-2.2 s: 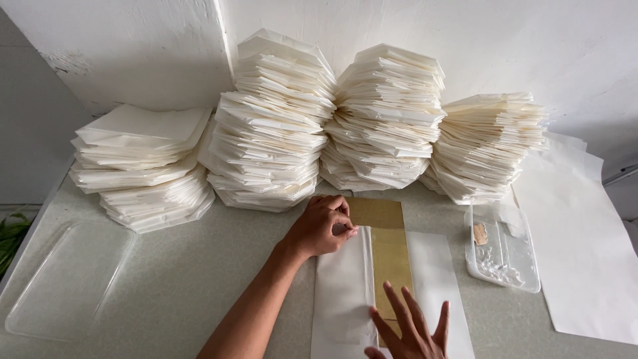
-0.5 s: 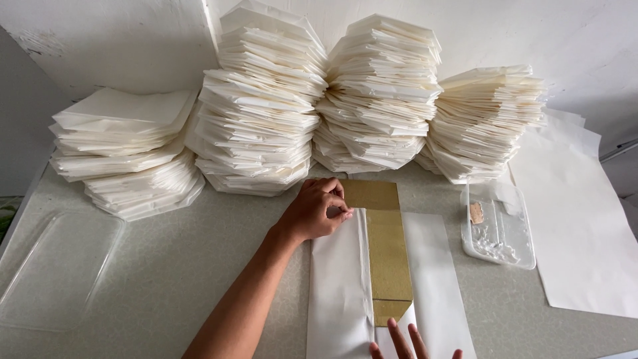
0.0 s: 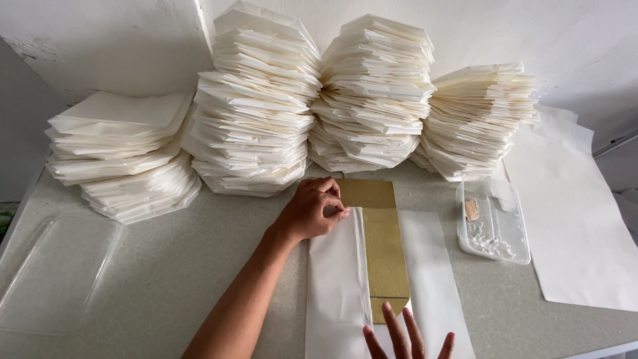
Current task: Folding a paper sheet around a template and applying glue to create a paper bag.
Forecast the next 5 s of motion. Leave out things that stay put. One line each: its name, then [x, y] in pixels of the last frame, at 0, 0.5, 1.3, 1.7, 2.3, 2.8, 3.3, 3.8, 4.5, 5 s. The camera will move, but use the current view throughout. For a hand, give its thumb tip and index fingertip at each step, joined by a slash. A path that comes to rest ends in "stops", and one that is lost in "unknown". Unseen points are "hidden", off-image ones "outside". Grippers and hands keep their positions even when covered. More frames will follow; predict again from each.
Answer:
white paper sheet: [351, 285] [352, 284] [355, 277] [355, 275] [356, 273] [357, 268] [358, 268] [354, 268] [348, 269] [356, 269]

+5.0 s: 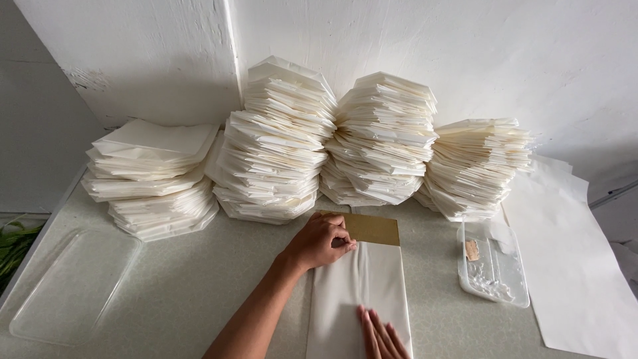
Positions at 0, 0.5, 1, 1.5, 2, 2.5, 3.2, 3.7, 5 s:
white paper sheet: [358, 301] [358, 305] [360, 309] [355, 308] [361, 307] [353, 303] [355, 303] [358, 309] [364, 314]
left hand: [355, 248]/[349, 247] [349, 247]/[348, 247] [353, 246]/[352, 243] [352, 246]/[350, 243] [353, 245]/[350, 243] [349, 240]/[349, 242] [349, 242]/[350, 243] [350, 241]/[351, 243] outside

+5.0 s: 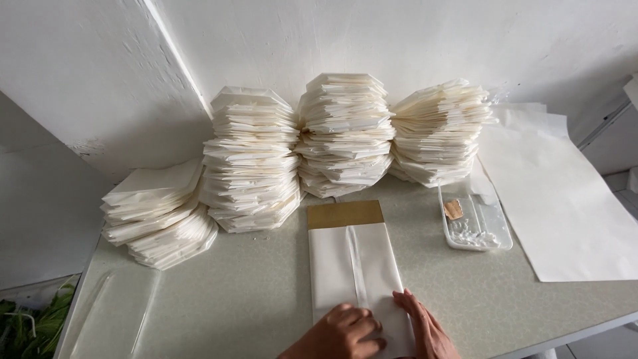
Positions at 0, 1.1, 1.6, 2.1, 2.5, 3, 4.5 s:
white paper sheet: [357, 287] [354, 281] [351, 278] [355, 278] [352, 278] [350, 272] [342, 268]
left hand: [374, 344]/[382, 342] [353, 310]/[355, 307] [329, 303]/[344, 292] [339, 317]/[342, 279] [354, 309]/[345, 276] [329, 292]/[330, 273] [351, 294]/[352, 277]
right hand: [391, 350]/[407, 292] [382, 324]/[397, 284] [368, 321]/[397, 263] [367, 335]/[362, 323] [348, 313]/[357, 316] [312, 326]/[330, 273] [367, 287]/[365, 241]

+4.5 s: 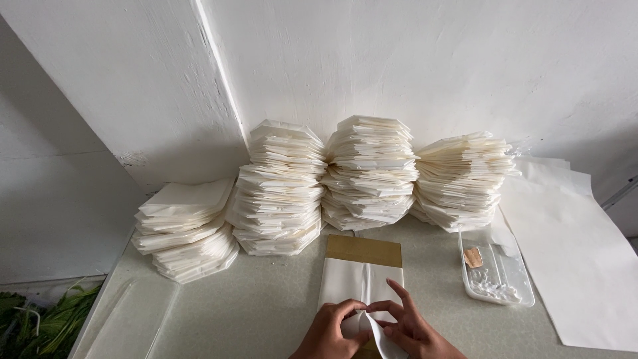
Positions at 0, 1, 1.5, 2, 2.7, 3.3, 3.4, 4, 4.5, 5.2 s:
left hand: [370, 333]/[372, 314] [351, 313]/[358, 293] [351, 314]/[354, 297] [348, 316]/[353, 294] [345, 317]/[351, 303] [345, 319]/[351, 295] [347, 319]/[353, 298] [346, 312]/[351, 289] [348, 315]/[354, 293] [350, 315]/[355, 289]
right hand: [386, 327]/[387, 279] [372, 324]/[386, 279] [361, 311]/[378, 266] [358, 298]/[376, 260] [360, 293]/[383, 258] [366, 291]/[380, 259] [369, 313]/[377, 269] [350, 340]/[360, 288] outside/[388, 307] outside/[393, 346]

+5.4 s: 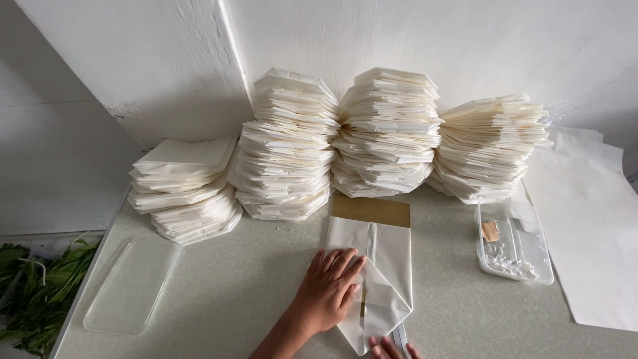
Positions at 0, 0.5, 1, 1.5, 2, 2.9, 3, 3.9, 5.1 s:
left hand: [356, 287]/[363, 259] [355, 287]/[360, 259] [357, 289]/[352, 253] [360, 299]/[364, 267] [334, 308]/[342, 285] [368, 292]/[371, 265] [364, 295]/[368, 268] [326, 343]/[334, 309] outside/[378, 358]
right hand: outside/[391, 329] outside/[394, 323] [358, 297]/[361, 255] [367, 304]/[369, 260] stops

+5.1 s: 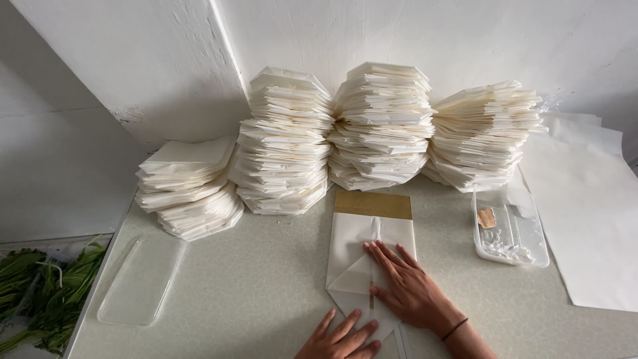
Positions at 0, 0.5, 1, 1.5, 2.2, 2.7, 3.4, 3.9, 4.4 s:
white paper sheet: [369, 271] [373, 284] [381, 288] [382, 305] [385, 317] stops
gold cardboard template: [373, 205] [370, 215] [375, 221] [381, 229] [382, 240] stops
left hand: outside/[380, 343] [356, 314]/[363, 295] [374, 309]/[367, 303] outside/[371, 348] outside outside outside/[375, 358] outside outside
right hand: [370, 288]/[369, 245] [381, 297]/[373, 260] [400, 335]/[405, 292] outside/[413, 327] outside outside/[409, 333] outside/[400, 335] stops

